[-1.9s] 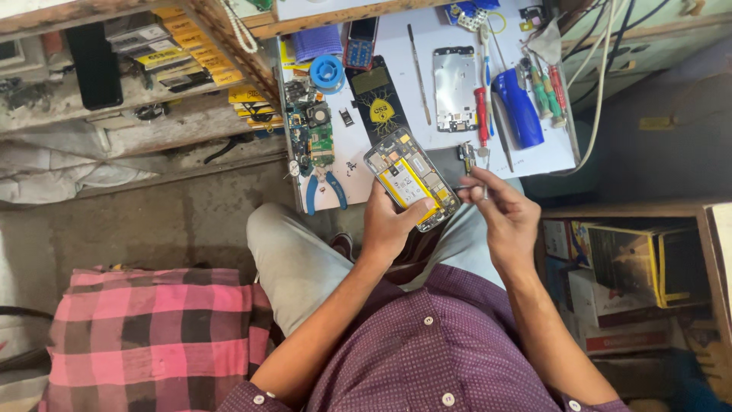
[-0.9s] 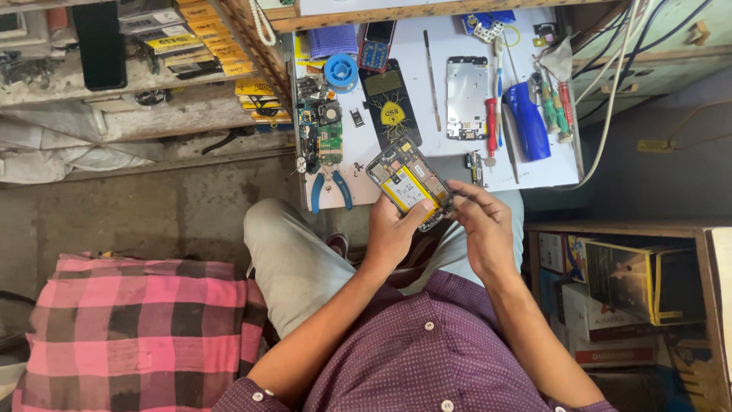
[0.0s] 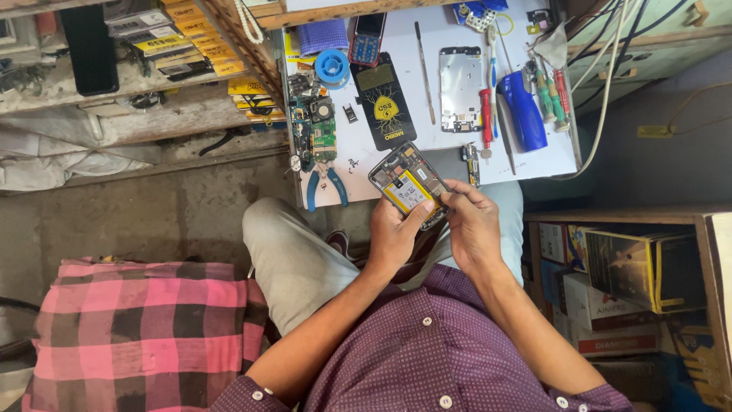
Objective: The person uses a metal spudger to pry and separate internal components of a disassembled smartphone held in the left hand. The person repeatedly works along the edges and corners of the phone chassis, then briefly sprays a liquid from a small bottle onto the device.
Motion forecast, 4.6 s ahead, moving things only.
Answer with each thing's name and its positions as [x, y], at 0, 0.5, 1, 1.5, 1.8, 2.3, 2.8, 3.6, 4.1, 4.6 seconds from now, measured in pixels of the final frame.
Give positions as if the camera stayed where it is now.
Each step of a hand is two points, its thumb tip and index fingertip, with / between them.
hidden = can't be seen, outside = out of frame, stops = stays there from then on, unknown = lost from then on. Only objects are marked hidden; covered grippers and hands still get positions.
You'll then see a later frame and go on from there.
metal tweezer-like prying tool: [463, 196] [462, 195] [464, 196] [462, 197] [462, 198] [462, 198] [462, 198] [456, 197] [445, 201] [462, 209]
right hand: [447, 196]/[444, 183] [446, 196]/[442, 183] [449, 197]/[445, 183] [446, 199]/[443, 184] [444, 200]/[443, 185] [443, 200]/[442, 185] [444, 200]/[442, 185] [454, 208]/[443, 195] [446, 213]/[444, 201] [455, 222]/[452, 211]

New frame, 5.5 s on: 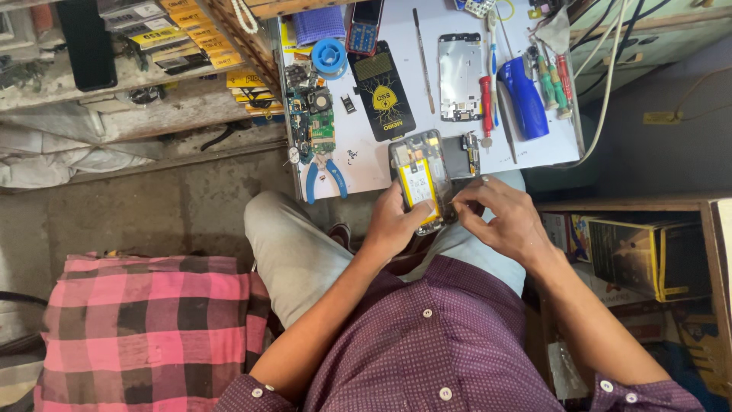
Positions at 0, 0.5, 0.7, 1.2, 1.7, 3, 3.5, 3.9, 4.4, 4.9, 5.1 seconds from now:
opened smartphone chassis with yellow-edged battery: [423, 182] [435, 193] [437, 193] [442, 197] [438, 196] [409, 173] stops
metal tweezer-like prying tool: [471, 190] [443, 175] [442, 173] hidden hidden [478, 194] [476, 193] [474, 195] stops
left hand: [430, 202]/[425, 182] [431, 213]/[434, 186] [432, 216]/[435, 189] [434, 214]/[438, 193] [435, 197]/[441, 184] [416, 190]/[407, 169] stops
right hand: [460, 210]/[459, 197] [445, 205]/[442, 192] [441, 204]/[440, 191] [438, 200]/[460, 186] [478, 158]/[467, 148] [469, 194]/[486, 185] [466, 194]/[483, 187] [466, 194]/[480, 189] stops

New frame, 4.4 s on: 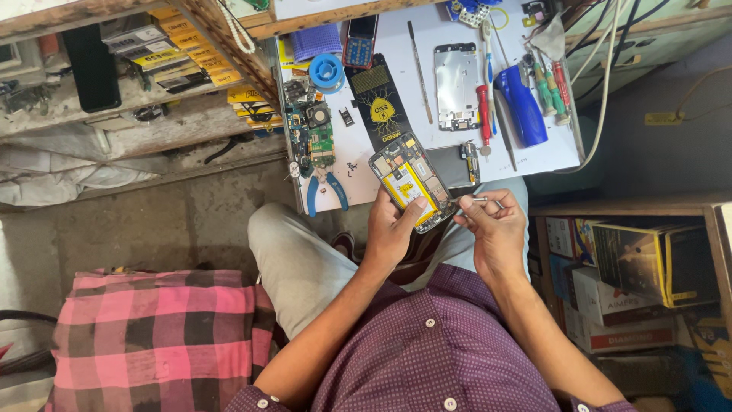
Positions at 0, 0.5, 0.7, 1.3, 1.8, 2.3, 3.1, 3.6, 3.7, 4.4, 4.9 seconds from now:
metal tweezer-like prying tool: [475, 201] [472, 201] [472, 203] [469, 204] [467, 206] [469, 207] [475, 205] [472, 205] [471, 206] [481, 199] [458, 207]
left hand: [421, 201]/[408, 174] [420, 200]/[407, 175] [420, 201]/[407, 174] [436, 210]/[413, 177] [434, 210]/[410, 176] [435, 211]/[410, 175] [438, 212]/[413, 178] [435, 214]/[409, 177] [436, 213]/[410, 179] [425, 203]/[415, 178] [422, 201]/[413, 175]
right hand: [469, 200]/[481, 197] [468, 201]/[480, 198] [468, 202]/[478, 197] [468, 203]/[481, 200] [466, 206]/[477, 203] [468, 206]/[481, 202] [470, 203]/[485, 200] [468, 206]/[479, 202] [466, 205]/[478, 203] [478, 201]/[491, 193] [444, 214]/[443, 198]

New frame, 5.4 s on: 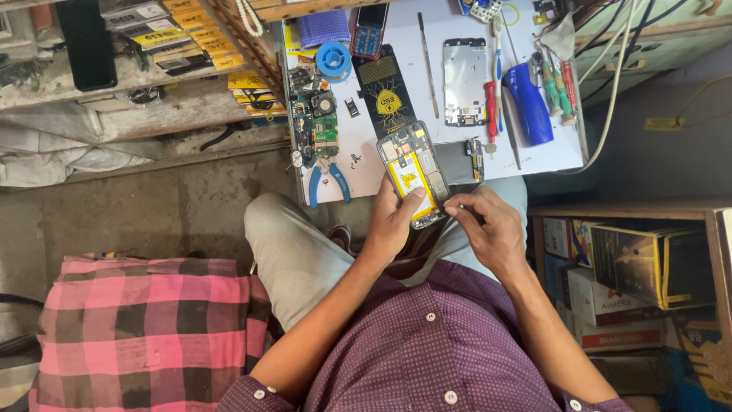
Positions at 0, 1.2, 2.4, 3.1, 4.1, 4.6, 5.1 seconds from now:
opened smartphone chassis with yellow-edged battery: [413, 175] [414, 174] [408, 172] [407, 172] [393, 174] [387, 176] [385, 181]
metal tweezer-like prying tool: [461, 207] [457, 212] [454, 219] [470, 208] [526, 182] [526, 184] [514, 142]
left hand: [421, 188]/[416, 166] [419, 189]/[412, 166] [434, 202]/[403, 161] [428, 194]/[403, 159] [402, 184]/[389, 159] [394, 187]/[383, 161] [391, 199]/[382, 169]
right hand: [451, 210]/[452, 201] [453, 207]/[443, 216] [442, 220]/[440, 220] [474, 200]/[461, 198] [524, 189]/[523, 172] [532, 187]/[523, 173] [522, 159]/[516, 141]

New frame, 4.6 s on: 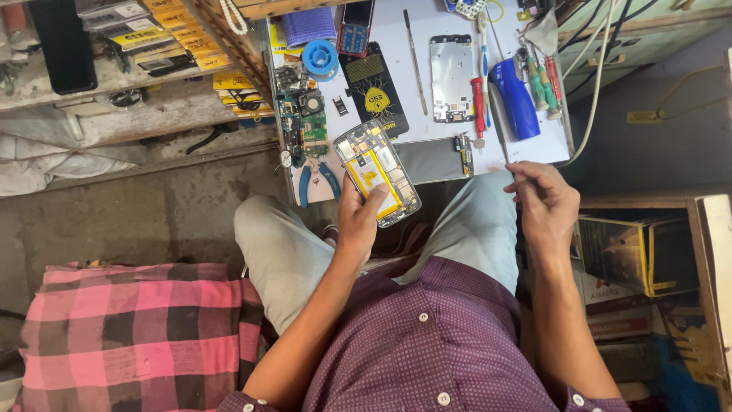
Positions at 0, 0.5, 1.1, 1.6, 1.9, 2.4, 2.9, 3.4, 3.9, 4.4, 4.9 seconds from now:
opened smartphone chassis with yellow-edged battery: [377, 174] [375, 180] [385, 181] [393, 184] [403, 187] [405, 198] stops
metal tweezer-like prying tool: [515, 179] [502, 137] [502, 115] [503, 108] [508, 116] stops
left hand: [384, 185]/[373, 160] [382, 197]/[372, 168] [389, 202]/[382, 169] [394, 203]/[391, 171] [407, 206]/[402, 178] [401, 197]/[406, 194] [399, 194]/[406, 192] [400, 194]/[407, 191] [403, 197]/[409, 191] [402, 195]/[407, 192] [409, 201]/[408, 189]
right hand: [520, 181]/[512, 168] [509, 154]/[503, 137] [508, 142]/[496, 122] [508, 144]/[498, 119] [430, 207]/[433, 178] [414, 226]/[411, 196] [420, 219]/[415, 192] [423, 227]/[423, 188] [423, 225]/[425, 187] [417, 219]/[423, 182] [416, 222]/[421, 184]

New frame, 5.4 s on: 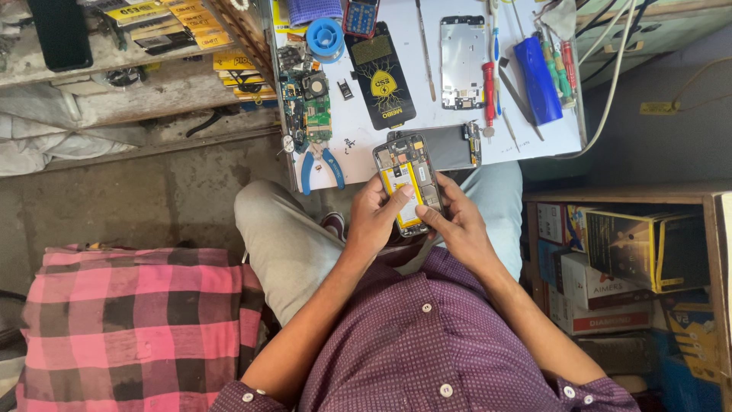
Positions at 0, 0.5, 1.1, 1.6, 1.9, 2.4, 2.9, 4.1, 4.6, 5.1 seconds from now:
opened smartphone chassis with yellow-edged battery: [409, 185] [409, 186] [406, 188] [403, 183] [403, 183] [409, 184] [419, 188] [419, 195] stops
left hand: [409, 187]/[410, 173] [408, 189]/[407, 169] [401, 183]/[405, 173] [394, 179]/[397, 170] [394, 179]/[396, 173] [394, 182]/[393, 169] [385, 177]/[372, 155] [388, 185]/[386, 173] [391, 183]/[392, 173] [394, 185]/[393, 176]
right hand: [419, 210]/[426, 172] [420, 210]/[426, 175] [417, 212]/[419, 181] [462, 181]/[434, 177] [454, 185]/[429, 182] [428, 207]/[430, 178] [437, 208]/[444, 171] [437, 212]/[446, 178] stops

